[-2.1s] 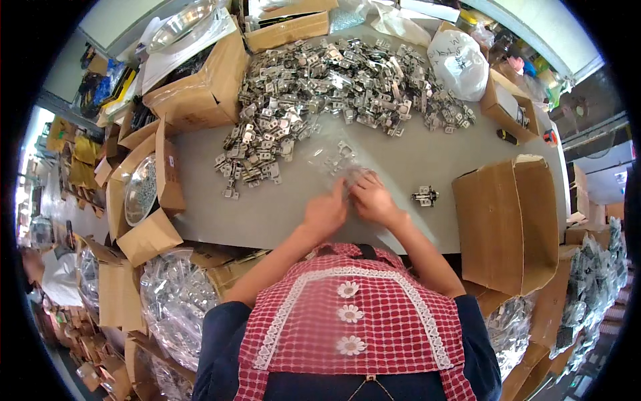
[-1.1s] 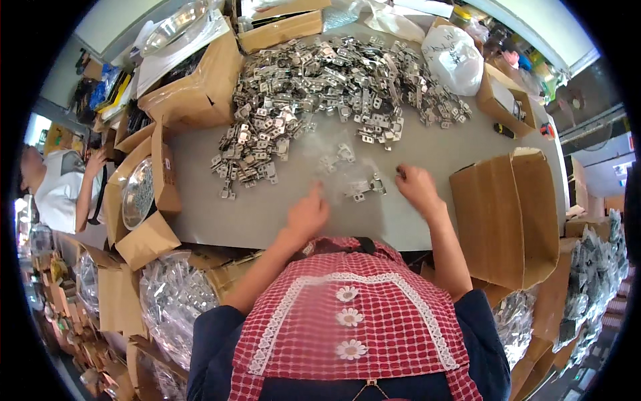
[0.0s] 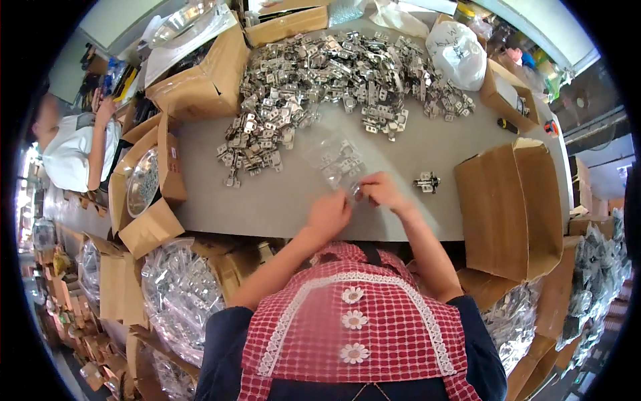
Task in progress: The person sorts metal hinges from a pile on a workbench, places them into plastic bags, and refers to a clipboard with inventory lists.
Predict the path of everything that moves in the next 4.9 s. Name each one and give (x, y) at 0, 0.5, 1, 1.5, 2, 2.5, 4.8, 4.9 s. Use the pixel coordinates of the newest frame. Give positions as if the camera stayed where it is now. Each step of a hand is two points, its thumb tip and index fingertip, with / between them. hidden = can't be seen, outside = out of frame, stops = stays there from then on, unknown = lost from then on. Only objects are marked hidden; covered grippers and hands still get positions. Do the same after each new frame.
clear plastic zip bag: (338, 162) (338, 170) (342, 170) (339, 172) (343, 172) (343, 175) hidden hidden
silver metal hinge: hidden (400, 114) (395, 187) (386, 210) (363, 192) (352, 185) hidden hidden
left hand: (349, 204)/(343, 199) (335, 204)/(326, 202) (338, 208)/(327, 207) (332, 209)/(323, 209) (348, 215)/(341, 211) (347, 217)/(341, 220) (187, 228)/(185, 222) (201, 214)/(199, 207)
right hand: (362, 192)/(358, 193) (398, 115)/(406, 109) (419, 170)/(421, 166) (395, 228)/(404, 230) (361, 215)/(366, 217) (366, 218)/(361, 204) (554, 174)/(555, 162) (553, 173)/(554, 159)

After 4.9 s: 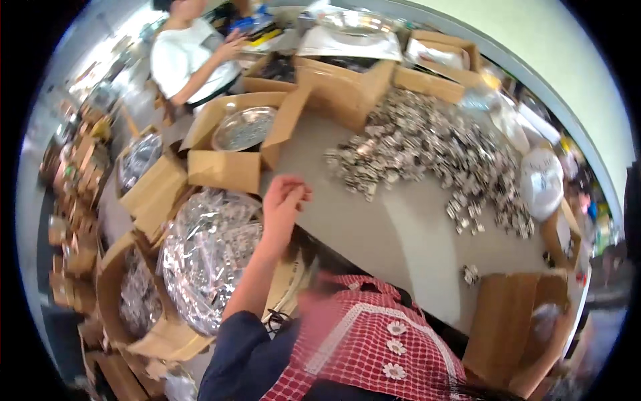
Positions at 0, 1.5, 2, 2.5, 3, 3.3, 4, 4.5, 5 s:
clear plastic zip bag: (546, 321) (397, 203) (405, 213) (410, 216) (410, 236) (408, 233) (407, 236) (407, 217) (402, 224)
silver metal hinge: (458, 217) (458, 217) (458, 217) (458, 217) (458, 217) (458, 217) (458, 217) (455, 214) (436, 245)
left hand: (300, 192)/(301, 186) (383, 196)/(380, 191) (415, 200)/(415, 213) (400, 179)/(392, 182) (418, 229)/(415, 223) (422, 230)/(419, 224) (419, 240)/(412, 244) (405, 228)/(407, 213) (402, 235)/(402, 226)
right hand: (565, 312)/(571, 301) (414, 234)/(414, 220) (408, 226)/(419, 208) (428, 228)/(426, 233) (418, 253)/(417, 251) (416, 259)/(417, 260) (427, 244)/(422, 253) (455, 229)/(463, 224) (451, 252)/(449, 258)

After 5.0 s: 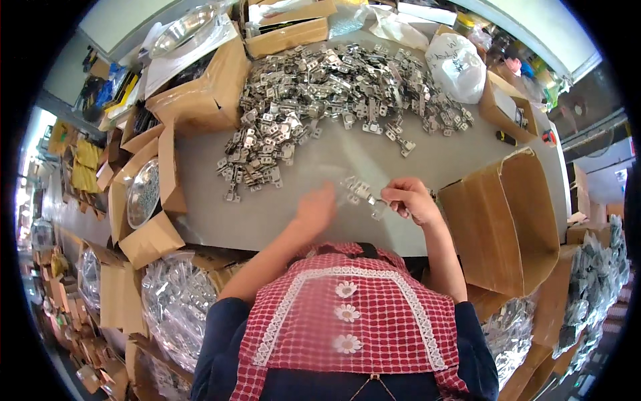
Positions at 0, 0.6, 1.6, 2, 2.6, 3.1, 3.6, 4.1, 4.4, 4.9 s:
clear plastic zip bag: (325, 187) (331, 172) (334, 160) (335, 163) (333, 164) (338, 163) (343, 167) (338, 170) (338, 168) (335, 175)
silver metal hinge: (364, 195) (353, 194) (334, 155) (334, 155) (334, 157) (334, 156) (336, 151) (332, 154) (336, 154) (331, 163)
silver metal hinge: (402, 141) (402, 141) (393, 150) (393, 185) (359, 202) (350, 173) (343, 160) (340, 163) (342, 164) (339, 174)
silver metal hinge: hidden hidden hidden hidden hidden hidden (388, 128) (376, 164) (380, 185) (362, 203)
left hand: (331, 198)/(327, 190) (348, 201)/(353, 184) (327, 195)/(322, 183) (324, 191)/(319, 186) (327, 195)/(320, 193) (345, 205)/(337, 201) (336, 200)/(328, 198) (331, 203)/(324, 202) (329, 202)/(321, 201) (341, 217)/(334, 215)
right hand: (385, 191)/(387, 198) (366, 196)/(365, 202) (397, 162)/(404, 159) (401, 172)/(404, 172) (372, 211)/(383, 211) (349, 207)/(345, 200) (379, 134)/(388, 131) (387, 187)/(389, 178) (383, 201)/(393, 193) (372, 213)/(370, 213)

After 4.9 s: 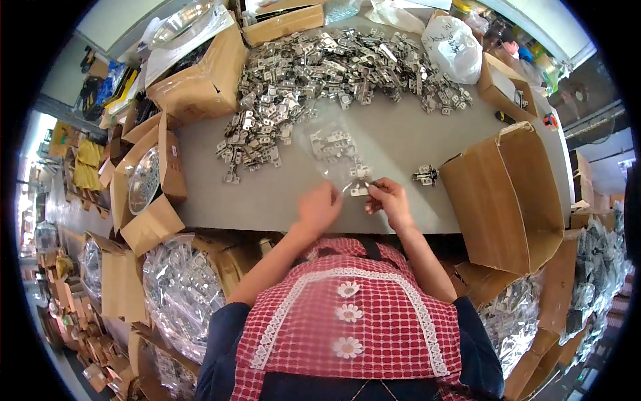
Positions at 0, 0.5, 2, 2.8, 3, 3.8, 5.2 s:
clear plastic zip bag: (333, 153) (336, 157) (315, 178) (294, 218) (282, 233) outside hidden
silver metal hinge: (327, 140) (326, 145) (308, 167) hidden hidden hidden hidden
silver metal hinge: (335, 150) (335, 155) (313, 172) hidden hidden hidden hidden
silver metal hinge: (360, 180) (347, 165) (320, 176) hidden hidden hidden hidden
silver hinge with dark center: (426, 175) (426, 175) (426, 175) (426, 175) (426, 175) (426, 175) (368, 179)
left hand: (340, 196)/(333, 194) (347, 201)/(340, 198) (298, 190)/(297, 199) (291, 206)/(290, 220) (254, 227)/(254, 241) outside (373, 169)/(370, 165)
right hand: (370, 190)/(368, 191) (358, 187)/(356, 182) (386, 164)/(389, 172) (315, 206)/(311, 199) (303, 211)/(299, 207) (380, 158)/(375, 143) (388, 183)/(390, 157)

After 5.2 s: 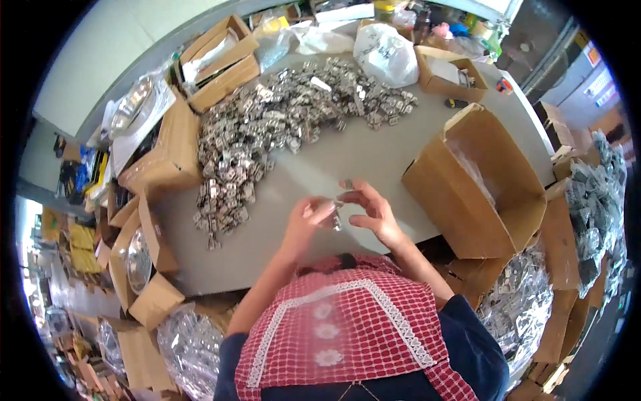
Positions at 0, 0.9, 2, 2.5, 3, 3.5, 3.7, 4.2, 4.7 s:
clear plastic zip bag: hidden hidden hidden (464, 156) (463, 144) (410, 200) (391, 201) (364, 190) (346, 206)
left hand: (331, 206)/(330, 202) (327, 198)/(328, 220) (308, 190)/(328, 207) (289, 204)/(298, 210) (288, 211)/(291, 211) (377, 196)/(363, 158) (365, 189)/(366, 177) (343, 189)/(351, 183) (355, 212)/(349, 207)
right hand: (349, 215)/(345, 189) (338, 214)/(347, 214) (359, 189)/(350, 203) (465, 151)/(468, 139) (470, 128)/(469, 126) (400, 163)/(403, 155) (409, 179)/(400, 169) (396, 184)/(388, 186) (366, 209)/(359, 200)

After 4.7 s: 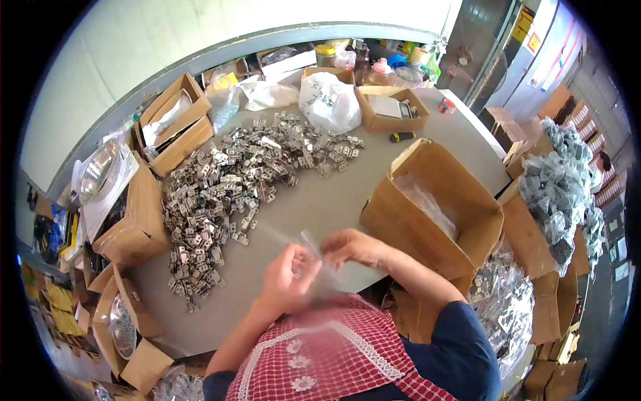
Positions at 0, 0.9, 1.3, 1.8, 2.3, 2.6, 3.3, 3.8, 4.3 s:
clear plastic zip bag: (309, 259) (281, 272) (281, 272) (258, 280) (267, 264) (257, 260) (238, 264) (245, 264) (267, 253)
silver metal hinge: hidden hidden hidden (244, 225) (244, 225) (244, 225) (254, 235) (261, 235) (282, 260)
left hand: (317, 264)/(311, 260) (299, 259)/(303, 268) (294, 260)/(298, 267) (278, 270)/(279, 274) (256, 271)/(251, 274) (259, 271)/(250, 267) (233, 275)/(225, 273) (241, 273)/(233, 271) (264, 261)/(258, 262)
right hand: (327, 259)/(320, 251) (304, 273)/(302, 275) (305, 261)/(305, 271) (287, 267)/(288, 272) (287, 253)/(281, 244) (268, 250)/(260, 244) (268, 229)/(268, 221) (279, 241)/(286, 242) (299, 263)/(306, 263)

